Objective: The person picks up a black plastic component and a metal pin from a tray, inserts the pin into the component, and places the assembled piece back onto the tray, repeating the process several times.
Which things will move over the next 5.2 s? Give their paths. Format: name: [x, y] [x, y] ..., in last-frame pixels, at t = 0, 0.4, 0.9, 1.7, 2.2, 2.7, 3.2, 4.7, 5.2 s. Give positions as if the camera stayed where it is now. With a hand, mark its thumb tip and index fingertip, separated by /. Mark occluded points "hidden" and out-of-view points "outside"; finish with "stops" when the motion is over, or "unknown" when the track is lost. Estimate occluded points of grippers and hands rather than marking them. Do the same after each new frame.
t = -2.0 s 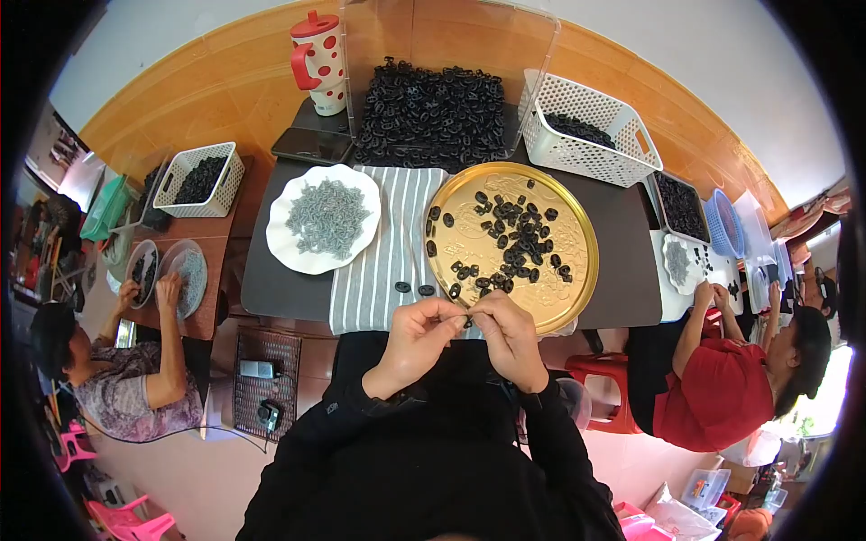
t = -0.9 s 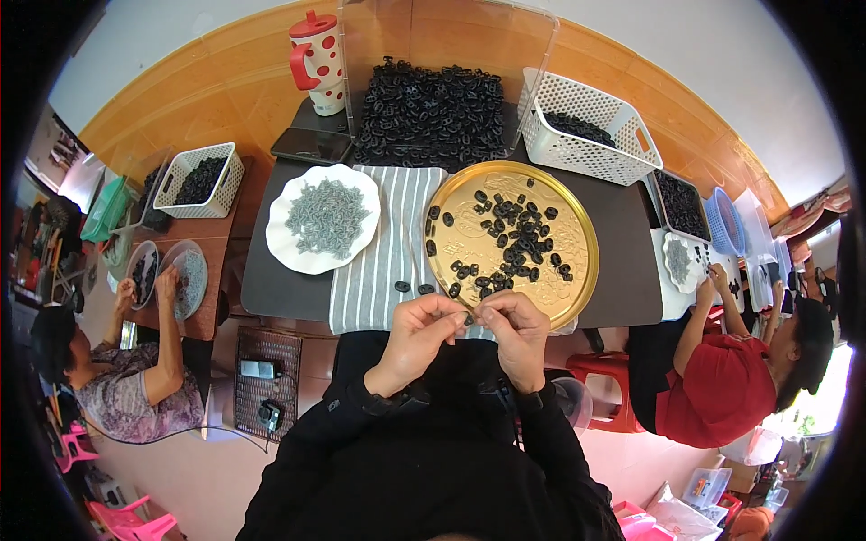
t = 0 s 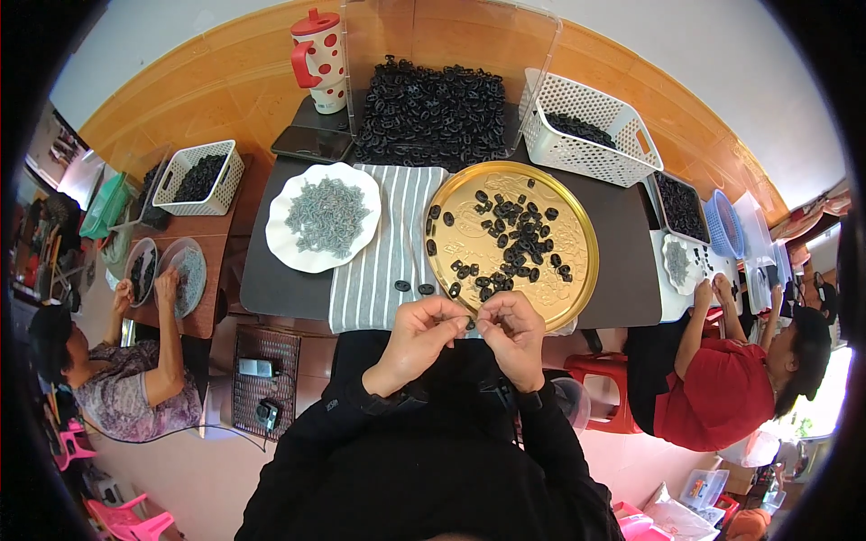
left hand: [463, 320]/[468, 318] [464, 327]/[469, 327] [467, 327]/[471, 327] [468, 327]/[472, 326] [452, 319]/[458, 316] [453, 321]/[455, 318] [463, 321]/[467, 318] [460, 318]/[470, 294] [458, 315]/[466, 295]
right hand: [480, 324]/[486, 308] [479, 331]/[480, 317] [480, 331]/[481, 319] [479, 330]/[480, 330] [524, 303]/[524, 300] [503, 307]/[509, 300] [490, 306]/[486, 297] [478, 309]/[477, 302] [473, 314]/[470, 304]

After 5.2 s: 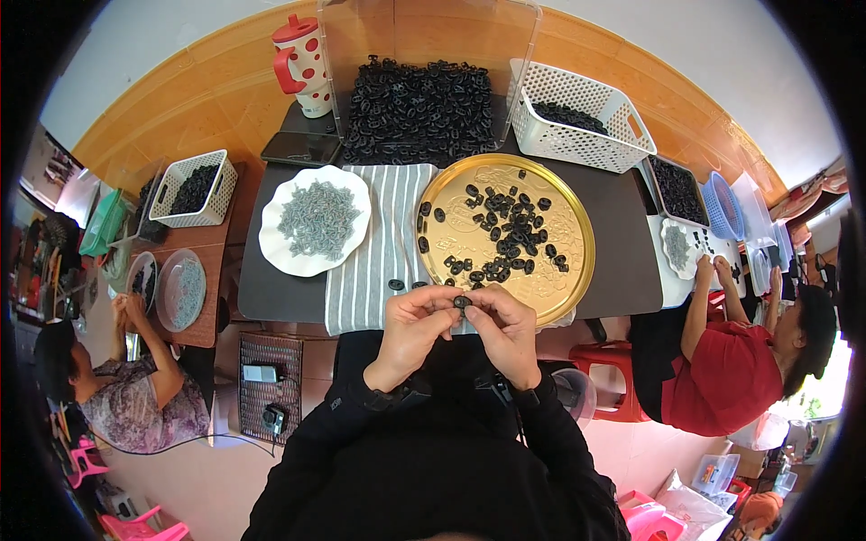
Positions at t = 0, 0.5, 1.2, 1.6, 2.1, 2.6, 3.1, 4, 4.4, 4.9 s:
left hand: [454, 311]/[461, 290] [454, 315]/[461, 292] [458, 318]/[466, 298] [460, 324]/[467, 306] [461, 322]/[469, 298] [409, 309]/[414, 293] [401, 294]/[401, 274] [413, 300]/[411, 277] [454, 291]/[455, 282] [460, 289]/[463, 280]
right hand: [469, 309]/[465, 299] [466, 318]/[467, 292] [470, 319]/[472, 297] [472, 324]/[473, 304] [479, 321]/[478, 305] [555, 162]/[550, 153] [519, 281]/[516, 269] [483, 268]/[480, 259] [512, 287]/[504, 278] [510, 295]/[506, 285]

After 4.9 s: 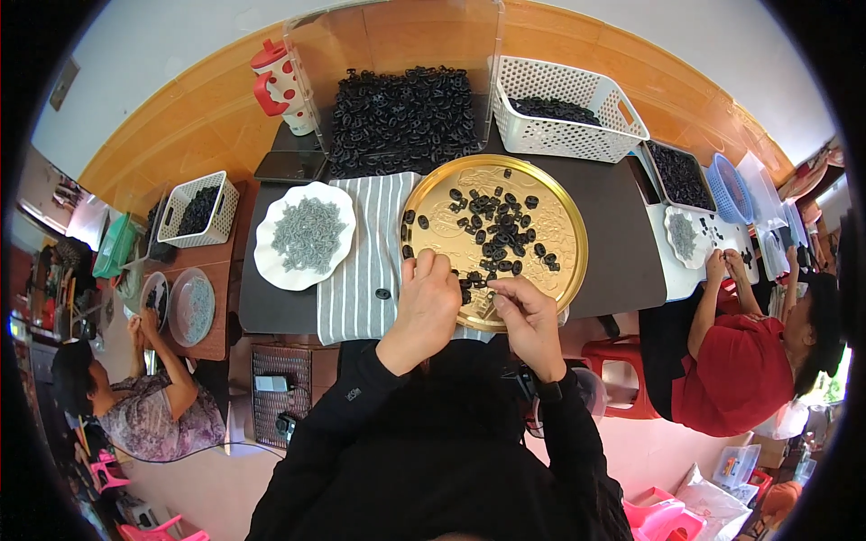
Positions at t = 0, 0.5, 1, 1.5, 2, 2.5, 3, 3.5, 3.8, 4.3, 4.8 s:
small black plastic clip piece: hidden [454, 295] [454, 301] [457, 301] [454, 299] [457, 308] [457, 312] [455, 311] [449, 317] [438, 320] [443, 321]
small metal pin: [489, 288] [469, 291] [462, 295] [463, 298] [459, 297] [461, 305] [460, 311] hidden hidden hidden hidden
left hand: [448, 295]/[451, 286] [448, 300]/[449, 298] [450, 306]/[450, 304] [449, 308]/[450, 306] [448, 307]/[451, 303] [450, 313]/[454, 310] [455, 323]/[453, 316] [442, 312]/[449, 313] [440, 313]/[446, 310] [429, 316]/[430, 301] [434, 316]/[437, 297]
right hand: [498, 298]/[493, 289] [476, 299]/[473, 289] [470, 302]/[467, 292] [470, 304]/[469, 295] [467, 302]/[465, 294] [467, 306]/[467, 297] [466, 314]/[463, 308] [464, 326]/[459, 321] [459, 336]/[453, 331] [502, 286]/[499, 275] [502, 284]/[504, 282]

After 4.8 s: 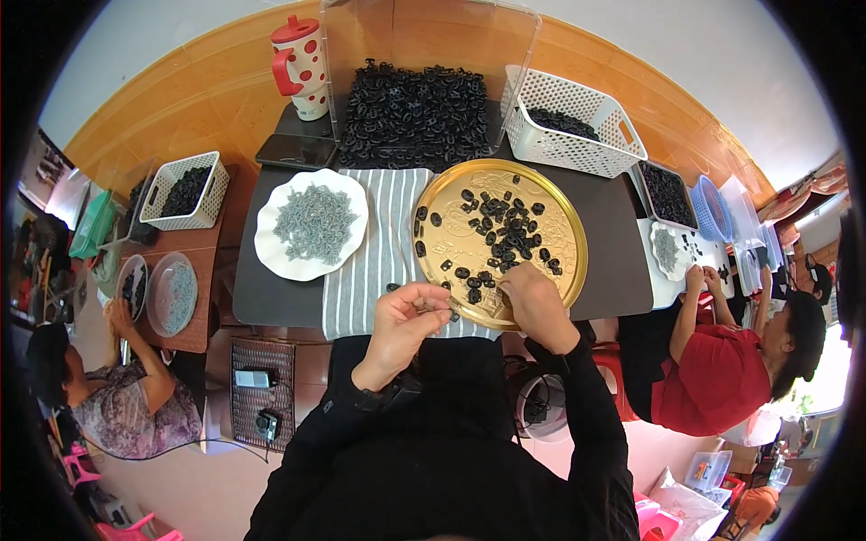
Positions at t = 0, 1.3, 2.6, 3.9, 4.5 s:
small black plastic clip piece: [453, 318] [465, 316] [468, 312] [472, 318] hidden
black oval plastic shell: [502, 284] [468, 304] [471, 309] [474, 317] hidden
left hand: [445, 313]/[448, 294] [457, 318]/[465, 292] [459, 318]/[466, 296] [462, 325]/[467, 306] [449, 322]/[454, 299]
right hand: [507, 285]/[508, 283] [479, 307]/[474, 299] [466, 323]/[472, 297] [473, 327]/[474, 306] [557, 212]/[553, 192]

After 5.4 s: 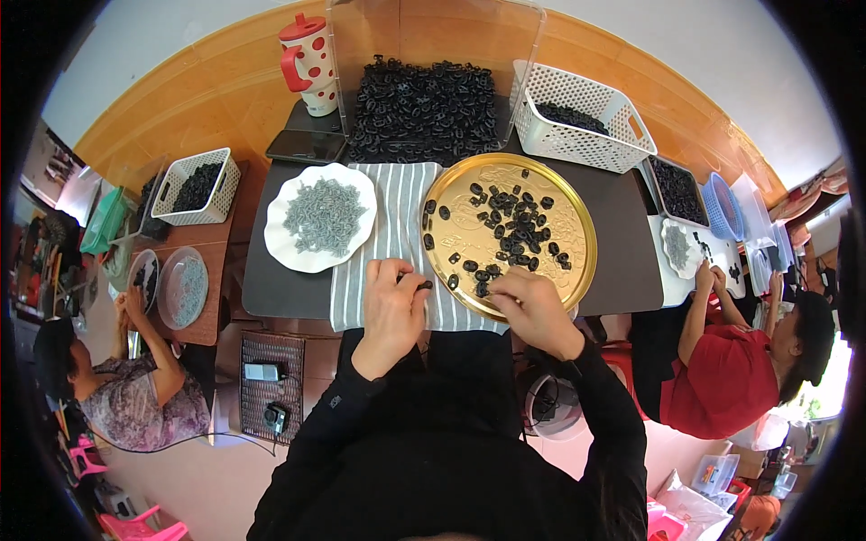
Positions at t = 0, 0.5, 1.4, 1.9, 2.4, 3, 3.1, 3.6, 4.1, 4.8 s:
small black plastic clip piece: [455, 258] [455, 258] [455, 258] [455, 258] [447, 256] [463, 273] [464, 273] [462, 274] [464, 288] [466, 286]
small metal pin: hidden hidden [501, 296] [521, 292] [505, 303] [481, 274] [475, 270] [469, 269] [465, 283] [472, 282]
left hand: [421, 292]/[422, 276] [421, 293]/[420, 283] [418, 282]/[421, 264] [441, 260]/[450, 248] [441, 260]/[446, 251] [459, 278]/[466, 260] [458, 280]/[465, 263] [458, 282]/[464, 267] [456, 290]/[464, 276] [457, 293]/[465, 277]
right hand: [497, 296]/[495, 289] [466, 279]/[465, 273] [514, 297]/[501, 290] [525, 298]/[525, 292] [512, 307]/[511, 301] [489, 276]/[487, 273] [480, 275]/[480, 270] [473, 274]/[473, 268] [472, 280]/[474, 282] [477, 284]/[475, 284]

